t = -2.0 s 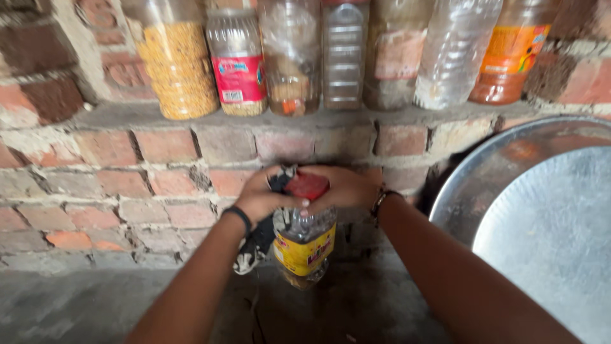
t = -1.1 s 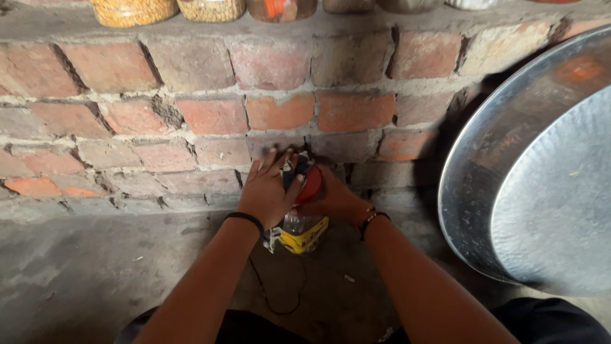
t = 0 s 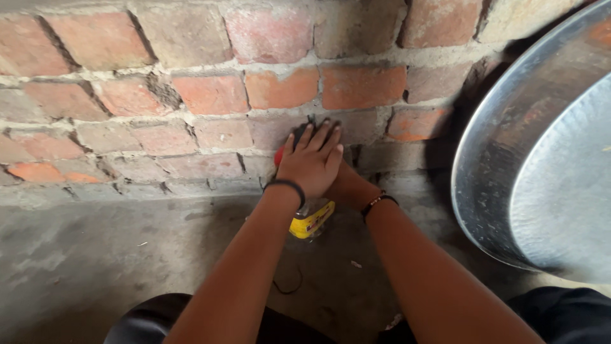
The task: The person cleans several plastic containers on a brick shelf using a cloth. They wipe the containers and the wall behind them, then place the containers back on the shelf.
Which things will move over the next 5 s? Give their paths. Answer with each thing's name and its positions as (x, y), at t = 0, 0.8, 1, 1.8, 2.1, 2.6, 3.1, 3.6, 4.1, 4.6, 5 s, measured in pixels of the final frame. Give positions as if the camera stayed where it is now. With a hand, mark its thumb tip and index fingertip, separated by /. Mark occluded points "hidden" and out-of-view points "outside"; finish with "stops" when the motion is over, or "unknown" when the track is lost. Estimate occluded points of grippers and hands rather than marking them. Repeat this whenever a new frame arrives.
clear plastic jar with red lid and yellow label: (307, 206) (311, 205) (304, 204) (299, 204) (299, 196) (304, 203) (307, 205) (300, 205) (306, 202) (296, 196) (299, 191)
black cloth with white print and string: (307, 134) (294, 135) (294, 132) (288, 132) (275, 202) (286, 134) (278, 158) (296, 140) (283, 135) (291, 140) (285, 187)
left hand: (339, 151)/(337, 127) (332, 155)/(322, 131) (330, 145)/(328, 127) (315, 153)/(312, 129) (276, 133)/(275, 138) (312, 166)/(310, 145) (301, 148)/(273, 123) (327, 163)/(328, 136) (298, 139)/(268, 122) (314, 152)/(311, 128) (269, 125)/(258, 128)
right hand: (301, 188)/(296, 153) (302, 183)/(300, 150) (298, 195)/(300, 147) (290, 188)/(303, 145) (293, 195)/(303, 155) (294, 186)/(306, 152) (292, 194)/(303, 159) (297, 199)/(291, 171) (291, 190)/(300, 147) (287, 189)/(291, 145) (287, 185)/(300, 148)

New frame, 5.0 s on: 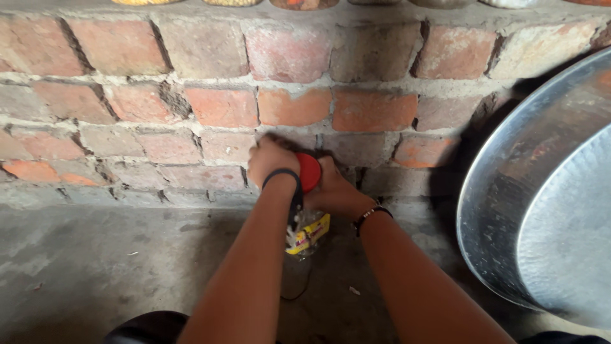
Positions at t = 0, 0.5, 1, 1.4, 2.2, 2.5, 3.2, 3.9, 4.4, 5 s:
clear plastic jar with red lid and yellow label: (308, 210) (307, 214) (305, 214) (304, 203) (303, 203) (317, 202) (316, 195) (309, 199) (313, 197) (316, 197)
black cloth with white print and string: (294, 205) (309, 152) (287, 149) (284, 225) (295, 246) (295, 229) (308, 229) (298, 234) (288, 208) (290, 203)
left hand: (283, 142)/(272, 144) (327, 192)/(326, 167) (304, 167)/(301, 149) (264, 167)/(275, 180) (277, 203)/(263, 190) (298, 200)/(277, 174) (297, 189)/(283, 167) (282, 182)/(280, 186) (282, 152)/(283, 157) (282, 145)/(306, 154)
right hand: (298, 203)/(313, 167) (303, 195)/(308, 157) (294, 202)/(316, 160) (296, 205)/(314, 163) (297, 197)/(318, 143) (293, 192)/(324, 147) (293, 148)/(320, 135) (287, 155)/(315, 136) (289, 153)/(318, 135) (291, 151)/(316, 132)

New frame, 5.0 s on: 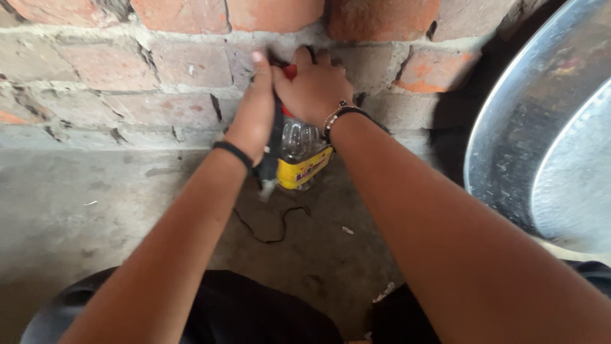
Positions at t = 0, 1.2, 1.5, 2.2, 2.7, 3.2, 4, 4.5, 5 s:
black cloth with white print and string: (270, 148) (262, 150) (258, 154) (274, 166) (276, 158) (272, 117) (276, 170) (271, 142) (270, 177)
left hand: (255, 65)/(290, 84) (245, 113)/(252, 96) (255, 142)/(265, 143) (283, 167)/(280, 160) (298, 176)/(279, 168) (294, 148)/(286, 150) (278, 179)/(277, 177) (282, 172)/(277, 166) (293, 192)/(273, 171)
right hand: (269, 75)/(303, 52) (274, 76)/(304, 59) (273, 76)/(304, 57) (275, 75)/(301, 59) (274, 77)/(305, 58) (276, 74)/(305, 58) (281, 72)/(309, 60) (276, 77)/(304, 62) (280, 68)/(307, 56)

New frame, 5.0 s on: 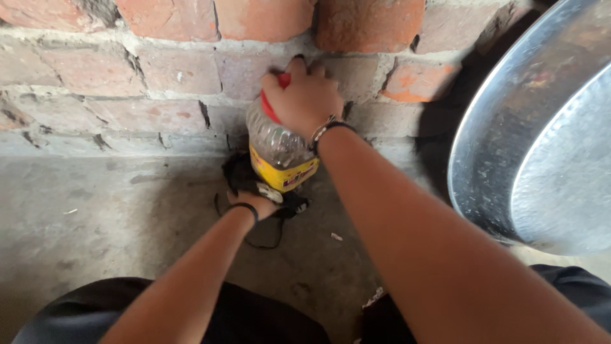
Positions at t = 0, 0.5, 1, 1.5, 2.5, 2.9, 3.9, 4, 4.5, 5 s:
clear plastic jar with red lid and yellow label: (283, 141) (290, 155) (288, 147) (294, 155) (312, 152) (314, 148) (314, 149) (313, 149) (311, 159) (317, 162)
black cloth with white print and string: (260, 185) (256, 114) (257, 170) (272, 149) (259, 152) (260, 140) (284, 171) (287, 167) (273, 151) (264, 118)
left hand: (283, 201)/(263, 179) (283, 158)/(279, 152) (242, 176)/(243, 168) (272, 173)/(265, 163) (273, 138)/(290, 128) (268, 156)/(277, 155) (267, 157)/(265, 159) (269, 158)/(267, 158) (265, 143)/(287, 142) (276, 138)/(281, 116)
right hand: (268, 78)/(296, 66) (267, 80)/(293, 69) (260, 106)/(268, 94) (269, 118)/(273, 98) (289, 103)/(283, 100) (285, 116)/(283, 85) (286, 125)/(303, 91) (284, 120)/(300, 88) (285, 128)/(284, 107) (288, 106)/(291, 93)

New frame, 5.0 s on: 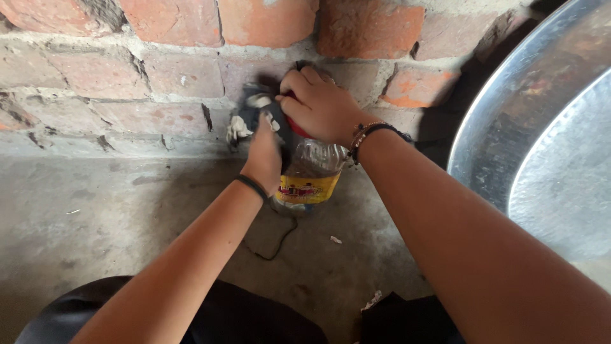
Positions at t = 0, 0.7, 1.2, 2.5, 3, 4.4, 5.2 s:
clear plastic jar with red lid and yellow label: (309, 160) (309, 162) (307, 160) (302, 168) (309, 178) stops
black cloth with white print and string: (259, 117) (257, 118) (251, 99) (272, 121) (306, 121) (302, 139) (289, 138)
left hand: (270, 136)/(275, 115) (274, 148)/(284, 139) (260, 114)/(271, 122) (289, 155)/(289, 153) (321, 153)/(303, 95) (309, 175)/(299, 88) (304, 196)/(278, 131)
right hand: (282, 104)/(285, 92) (287, 100)/(286, 93) (286, 96)/(287, 90) (288, 94)/(285, 73) (335, 47)/(331, 25) (278, 134)/(299, 79) (264, 114)/(297, 75)

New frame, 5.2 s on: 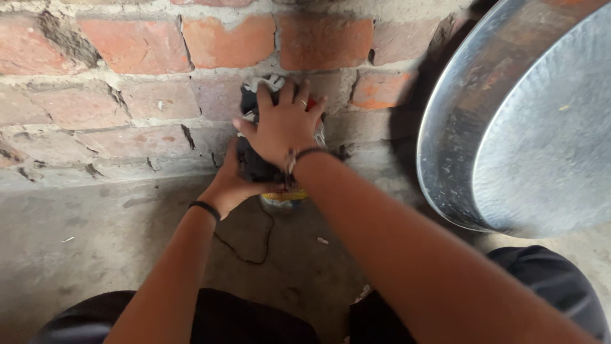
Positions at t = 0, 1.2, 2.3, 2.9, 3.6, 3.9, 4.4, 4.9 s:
clear plastic jar with red lid and yellow label: (284, 172) (292, 173) (294, 175) (295, 165) (308, 176) (304, 171) (300, 167) (299, 158)
black cloth with white print and string: (260, 139) (264, 151) (266, 146) (280, 117) (269, 139) (285, 132) (267, 132) (287, 104)
left hand: (277, 187)/(252, 136) (285, 175)/(282, 150) (300, 182)/(238, 110) (300, 181)/(236, 110) (325, 177)/(255, 120) (325, 173)/(245, 119) (322, 167)/(268, 121) (319, 170)/(248, 116)
right hand: (235, 121)/(261, 86) (236, 132)/(251, 112) (231, 101)/(270, 117) (280, 86)/(280, 97) (271, 132)/(251, 114) (273, 103)/(269, 94) (248, 119)/(257, 91) (304, 90)/(302, 73)

